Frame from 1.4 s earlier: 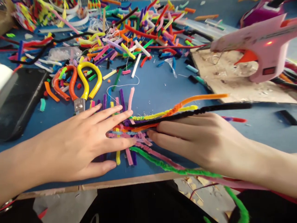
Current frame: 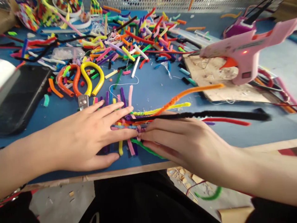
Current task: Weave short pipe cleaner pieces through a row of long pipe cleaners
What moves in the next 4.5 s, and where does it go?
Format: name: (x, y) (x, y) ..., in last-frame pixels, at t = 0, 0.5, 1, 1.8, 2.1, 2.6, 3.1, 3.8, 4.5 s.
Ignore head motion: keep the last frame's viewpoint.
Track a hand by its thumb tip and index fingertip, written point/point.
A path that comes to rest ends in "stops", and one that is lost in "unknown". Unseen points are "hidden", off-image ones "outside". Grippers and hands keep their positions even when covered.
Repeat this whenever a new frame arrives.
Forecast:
left hand: (116, 152)/(136, 133) (117, 157)/(143, 133) (119, 156)/(141, 132) (119, 157)/(141, 132) (120, 157)/(142, 135) (120, 167)/(138, 135) (123, 167)/(140, 134) (123, 167)/(136, 135) (119, 164)/(136, 136)
right hand: (148, 138)/(142, 143) (160, 137)/(153, 142) (158, 141)/(148, 144) (157, 128)/(155, 139) (156, 126)/(155, 134) (151, 141)/(149, 146) (155, 153)/(144, 151) (147, 151)/(145, 159) (148, 139)/(145, 129)

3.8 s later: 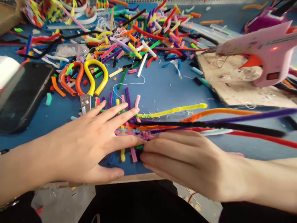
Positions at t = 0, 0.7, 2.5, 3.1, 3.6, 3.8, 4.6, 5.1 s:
woven row of long multicolored pipe cleaners: (146, 130) (146, 131) (139, 131) (142, 132) (147, 130) (144, 127) (144, 131) (147, 132)
short pink pipe cleaner piece: (146, 136) (146, 141) (143, 141) (143, 141) (144, 141) (145, 142) (143, 140) (146, 142)
right hand: (153, 159)/(149, 166) (154, 145)/(150, 134) (153, 137)/(149, 141) (154, 138)/(150, 143) (156, 137)/(152, 143) (161, 139)/(153, 139) (172, 147)/(155, 147) (177, 140)/(152, 147)

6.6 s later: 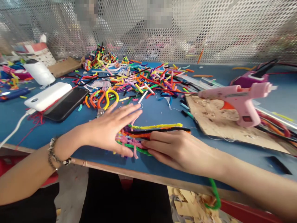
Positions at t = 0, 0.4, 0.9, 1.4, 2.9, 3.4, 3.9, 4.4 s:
woven row of long multicolored pipe cleaners: (137, 139) (136, 136) (135, 136) (132, 134) (133, 140) (135, 137) (135, 140) (133, 138)
left hand: (134, 154)/(140, 112) (132, 138)/(130, 128) (135, 155)/(132, 157) (130, 155)/(136, 156) (131, 145)/(129, 125) (131, 143)/(130, 128) (129, 146)/(135, 122) (136, 148)/(134, 120)
right hand: (150, 148)/(143, 149) (157, 152)/(142, 146) (145, 153)/(128, 141) (145, 153)/(127, 144) (144, 154)/(130, 134) (139, 150)/(134, 129) (159, 150)/(141, 124) (137, 144)/(134, 129)

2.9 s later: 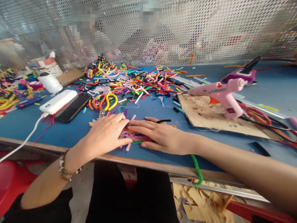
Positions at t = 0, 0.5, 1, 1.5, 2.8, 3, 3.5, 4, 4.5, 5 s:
woven row of long multicolored pipe cleaners: (131, 134) (133, 132) (132, 134) (131, 134) (125, 130) (123, 128) (124, 128) (130, 127) (134, 128) (135, 129)
left hand: (129, 138)/(127, 122) (129, 138)/(128, 125) (127, 140)/(133, 119) (133, 141)/(132, 118) (96, 139)/(107, 118) (97, 142)/(107, 123) (102, 124)/(105, 107) (135, 135)/(132, 111) (132, 136)/(135, 127) (125, 135)/(134, 130)
right hand: (140, 145)/(128, 130) (136, 142)/(131, 125) (149, 138)/(136, 119) (134, 137)/(131, 125) (130, 136)/(126, 122) (131, 133)/(125, 119) (133, 132)/(128, 121) (133, 133)/(129, 117) (136, 133)/(133, 117) (138, 135)/(134, 118)

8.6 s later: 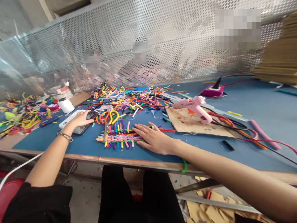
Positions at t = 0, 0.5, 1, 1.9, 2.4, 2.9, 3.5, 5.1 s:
short red pipe cleaner piece: hidden hidden hidden hidden hidden (139, 100) (144, 91) (136, 114)

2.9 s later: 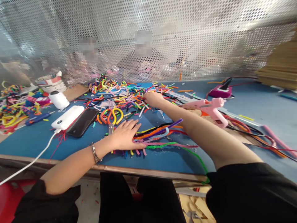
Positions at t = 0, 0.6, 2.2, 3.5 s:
short red pipe cleaner piece: (144, 97) (152, 88) (144, 114) (144, 114)
left hand: (147, 147)/(140, 125) (145, 147)/(140, 125) (91, 117)/(87, 113) (70, 127)/(77, 122)
right hand: (143, 103)/(144, 98) (156, 91)/(154, 91) (163, 121)/(153, 116) (169, 120)/(157, 121)

